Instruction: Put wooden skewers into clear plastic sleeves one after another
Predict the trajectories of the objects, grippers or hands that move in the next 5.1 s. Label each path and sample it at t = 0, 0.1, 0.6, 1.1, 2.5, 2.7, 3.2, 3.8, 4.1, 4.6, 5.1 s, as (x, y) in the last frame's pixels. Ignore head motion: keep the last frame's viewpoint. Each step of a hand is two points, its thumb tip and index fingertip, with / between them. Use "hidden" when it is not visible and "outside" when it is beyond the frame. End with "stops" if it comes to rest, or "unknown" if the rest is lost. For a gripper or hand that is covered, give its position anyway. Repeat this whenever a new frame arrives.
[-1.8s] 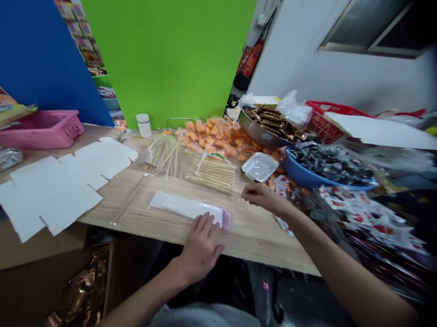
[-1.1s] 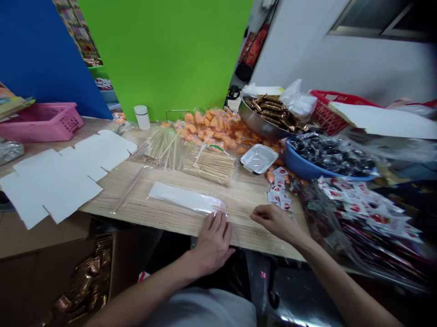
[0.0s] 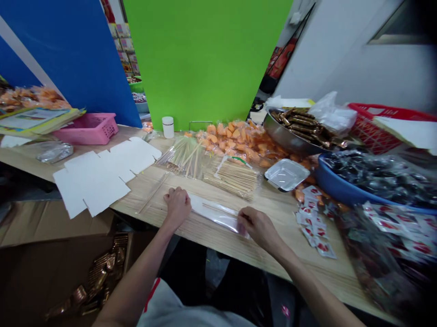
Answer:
wooden skewer: (223, 212) (226, 211) (243, 228) (251, 242) hidden hidden hidden hidden hidden hidden hidden
clear plastic sleeve: (213, 213) (216, 214) (225, 232) (225, 247) hidden hidden hidden hidden hidden hidden hidden
wooden skewer: hidden hidden hidden hidden hidden hidden hidden hidden (230, 173) (252, 229) (262, 231)
left hand: (186, 199)/(188, 202) (185, 197)/(187, 201) (232, 216)/(229, 216) (239, 244)/(236, 256) (211, 228)/(210, 232) (202, 224)/(201, 228) (201, 223)/(200, 230) (201, 223)/(200, 231) (207, 223)/(207, 231) (242, 206)/(241, 209) (250, 263)/(251, 242)
right hand: (242, 218)/(241, 226) (246, 218)/(246, 225) (261, 231)/(261, 239) (271, 223)/(259, 209) (267, 251)/(268, 253) (264, 252)/(265, 252) (248, 231)/(247, 236) (235, 180)/(232, 180) (238, 176)/(234, 179) (250, 230)/(256, 238) (274, 234)/(278, 240)

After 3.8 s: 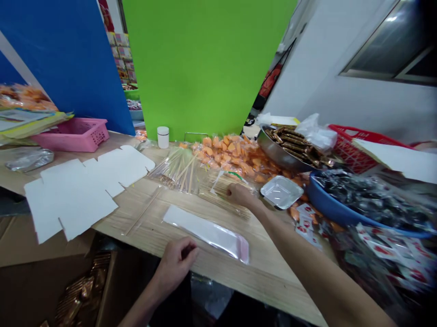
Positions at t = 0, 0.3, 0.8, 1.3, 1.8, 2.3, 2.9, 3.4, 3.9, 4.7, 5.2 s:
wooden skewer: hidden (227, 190) (256, 259) (262, 257) (261, 257) (246, 248) (259, 257) (260, 256) (256, 255) (218, 234) (247, 232)
clear plastic sleeve: (206, 233) (206, 233) (206, 233) (206, 233) (208, 229) (209, 229) (207, 230) (207, 229) (208, 230) (205, 231) (235, 226)
left hand: (198, 250)/(197, 259) (205, 250)/(205, 260) (244, 233)/(242, 234) (253, 298)/(252, 271) (248, 295)/(248, 263) (251, 294)/(251, 263) (250, 294)/(251, 264) (250, 294)/(250, 263) (252, 298)/(251, 268) (186, 224)/(184, 223) (189, 218)/(188, 217)
right hand: (232, 197)/(228, 196) (235, 193)/(231, 195) (254, 261)/(259, 269) (276, 261)/(280, 269) (277, 261)/(282, 271) (262, 253)/(264, 259) (273, 260)/(276, 266) (276, 260)/(280, 267) (269, 256)/(270, 261) (237, 243)/(239, 251) (268, 248)/(272, 258)

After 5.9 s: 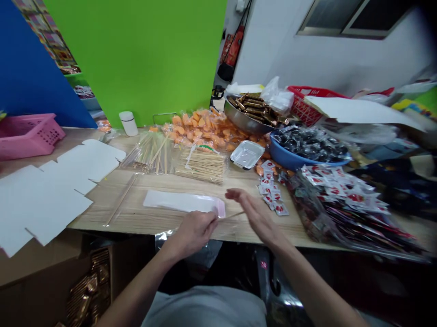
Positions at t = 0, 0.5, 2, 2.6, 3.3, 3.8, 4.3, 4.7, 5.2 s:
wooden skewer: (220, 221) (199, 232) (194, 267) (207, 259) (207, 287) (203, 265) (114, 210) (113, 193) (106, 203)
clear plastic sleeve: (191, 235) (194, 244) (198, 261) (208, 258) (211, 281) (205, 264) (117, 210) (112, 197) (107, 205)
left hand: (215, 222)/(214, 231) (217, 223)/(218, 226) (218, 229)/(225, 226) (222, 219)/(222, 219) (209, 230)/(210, 231) (213, 243)/(209, 227) (126, 210)/(125, 220) (126, 204)/(122, 194) (176, 218)/(179, 210)
right hand: (239, 195)/(227, 193) (231, 211)/(231, 204) (244, 213)/(245, 217) (231, 223)/(231, 224) (222, 230)/(218, 235) (213, 226)/(218, 227) (213, 203)/(213, 205) (208, 171)/(206, 173) (211, 167)/(209, 170)

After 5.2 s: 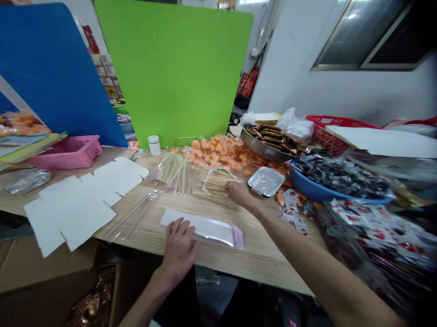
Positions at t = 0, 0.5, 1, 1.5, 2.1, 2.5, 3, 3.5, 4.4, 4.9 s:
wooden skewer: (223, 187) (246, 236) (261, 247) (212, 229) (212, 230) (219, 228) (230, 242) (233, 255) (205, 316) outside
clear plastic sleeve: (203, 228) (203, 228) (203, 228) (199, 227) (204, 229) (209, 229) (214, 244) (214, 263) (212, 308) (207, 322)
left hand: (193, 240)/(196, 232) (260, 297)/(254, 257) (259, 297)/(254, 259) (257, 296)/(254, 263) (180, 220)/(181, 222) (176, 217)/(179, 222) (222, 231)/(220, 231) (233, 249)/(235, 261) (239, 263)/(246, 262) (234, 273)/(246, 264)
right hand: (230, 190)/(228, 193) (258, 235)/(259, 244) (276, 249)/(285, 259) (233, 233)/(230, 232) (232, 234)/(234, 244) (237, 233)/(240, 243) (245, 242)/(247, 249) (250, 228)/(237, 217) (242, 252)/(243, 257) (244, 258)/(238, 265)

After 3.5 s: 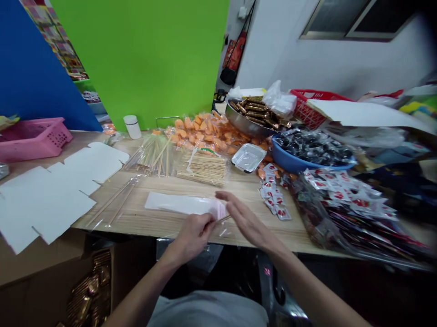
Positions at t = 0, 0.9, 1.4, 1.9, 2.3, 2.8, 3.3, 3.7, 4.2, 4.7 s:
wooden skewer: (210, 228) (186, 282) (180, 299) (173, 306) (189, 274) (202, 292) (199, 288) (136, 229) (111, 216) (117, 209)
clear plastic sleeve: (193, 238) (190, 276) (187, 288) (181, 296) (192, 273) (201, 286) (197, 284) (138, 228) (111, 217) (117, 211)
left hand: (214, 223)/(215, 233) (218, 234)/(225, 232) (214, 243)/(225, 234) (201, 251)/(206, 250) (207, 228)/(206, 231) (204, 234)/(204, 232) (202, 237)/(202, 234) (159, 198)/(158, 190) (149, 193)/(148, 185) (193, 203)/(195, 204)
right hand: (228, 202)/(218, 194) (221, 224)/(222, 228) (223, 229)/(218, 236) (229, 230)/(228, 235) (218, 229)/(218, 232) (212, 234)/(210, 236) (206, 237)/(209, 238) (210, 199)/(212, 200) (210, 171)/(208, 172) (219, 171)/(219, 176)

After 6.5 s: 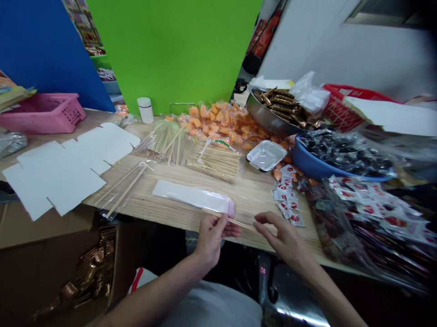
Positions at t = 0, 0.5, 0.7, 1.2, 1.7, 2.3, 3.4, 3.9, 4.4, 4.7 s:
wooden skewer: (231, 220) (250, 220) (251, 218) (220, 205) (202, 198) (212, 195) (215, 225) (201, 252) (192, 272) (194, 284)
clear plastic sleeve: (193, 196) (193, 196) (193, 196) (193, 195) (187, 196) (200, 199) (210, 237) (209, 259) (205, 271) (207, 281)
left hand: (230, 212)/(236, 222) (247, 254)/(244, 232) (245, 254)/(239, 225) (244, 254)/(239, 227) (233, 243)/(231, 227) (170, 191)/(172, 194) (226, 223)/(221, 237) (233, 228)/(236, 228) (232, 232)/(239, 223) (232, 238)/(246, 229)
right hand: (254, 223)/(252, 223) (263, 221)/(271, 230) (265, 219)/(273, 227) (237, 208)/(242, 215) (219, 202)/(218, 208) (231, 200)/(233, 205) (240, 211)/(236, 198) (238, 218)/(242, 221) (239, 222)/(236, 223) (242, 223)/(234, 227)

